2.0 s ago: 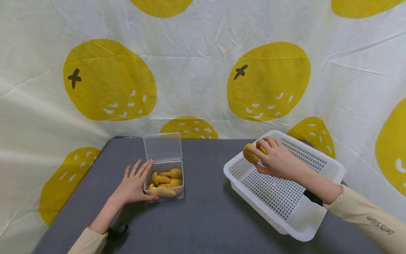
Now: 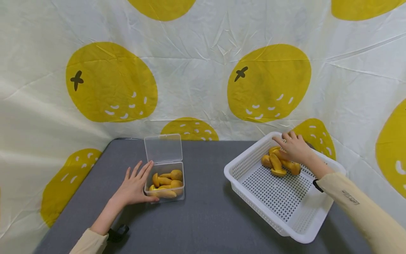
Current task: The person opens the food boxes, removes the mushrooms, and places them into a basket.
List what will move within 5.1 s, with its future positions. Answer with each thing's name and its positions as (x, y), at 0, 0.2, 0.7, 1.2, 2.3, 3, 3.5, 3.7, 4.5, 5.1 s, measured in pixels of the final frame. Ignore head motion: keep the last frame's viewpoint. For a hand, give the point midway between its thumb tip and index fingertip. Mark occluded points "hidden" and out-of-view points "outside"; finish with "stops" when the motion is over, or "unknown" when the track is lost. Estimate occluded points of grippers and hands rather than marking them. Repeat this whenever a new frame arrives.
slender yellow mushroom: (171, 185) (171, 185) (171, 185) (171, 185) (171, 185) (165, 185) (165, 185) (166, 184) (168, 165) (190, 164)
right hand: (280, 146) (271, 146) (234, 157) (197, 169) (173, 185) (171, 186) (172, 186) (173, 186) (181, 174) (204, 172)

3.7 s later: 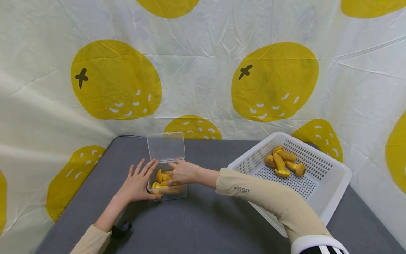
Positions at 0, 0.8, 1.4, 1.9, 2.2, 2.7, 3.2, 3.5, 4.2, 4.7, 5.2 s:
slender yellow mushroom: (167, 183) (170, 164) (192, 163) (241, 157) (265, 154) (291, 139) (286, 142) (285, 161) stops
right hand: (175, 184) (183, 173) (206, 172) (250, 170) (276, 166) (300, 149) (296, 150) (294, 149) (254, 152) (203, 162) (178, 173)

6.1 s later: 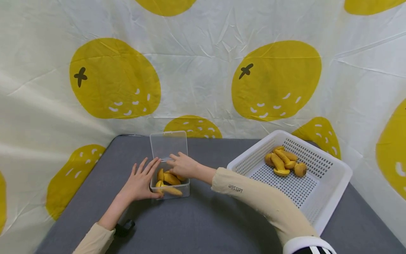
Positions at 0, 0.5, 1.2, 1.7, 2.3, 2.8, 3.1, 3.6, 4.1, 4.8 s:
round-capped yellow mushroom: (180, 176) (167, 168) (176, 165) (213, 163) (276, 150) (295, 142) (291, 141) (289, 153) stops
right hand: (177, 172) (174, 171) (188, 171) (225, 171) (286, 163) (297, 148) (295, 147) (292, 149) (247, 158) (177, 176)

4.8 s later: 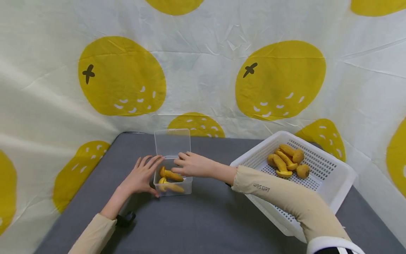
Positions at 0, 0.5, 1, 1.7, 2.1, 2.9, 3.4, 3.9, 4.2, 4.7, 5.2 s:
long yellow mushroom: (171, 186) (171, 186) (177, 186) (178, 176) (195, 164) (276, 153) (285, 164) (269, 175) stops
right hand: (181, 173) (166, 182) (168, 183) (174, 171) (190, 157) (272, 148) (282, 155) (278, 155) (269, 158) (234, 163) (197, 168)

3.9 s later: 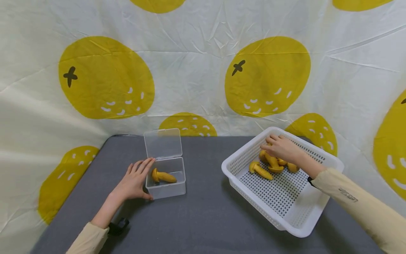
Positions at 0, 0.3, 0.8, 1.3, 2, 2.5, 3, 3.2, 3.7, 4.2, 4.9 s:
curved yellow mushroom: (164, 176) (164, 176) (164, 176) (164, 176) (164, 176) (158, 175) (159, 175) (159, 175) (160, 175) (166, 170) (202, 164)
right hand: (268, 151) (261, 154) (226, 161) (189, 168) (166, 172) (165, 178) (168, 179) (169, 180) (169, 180) (174, 173) (211, 167)

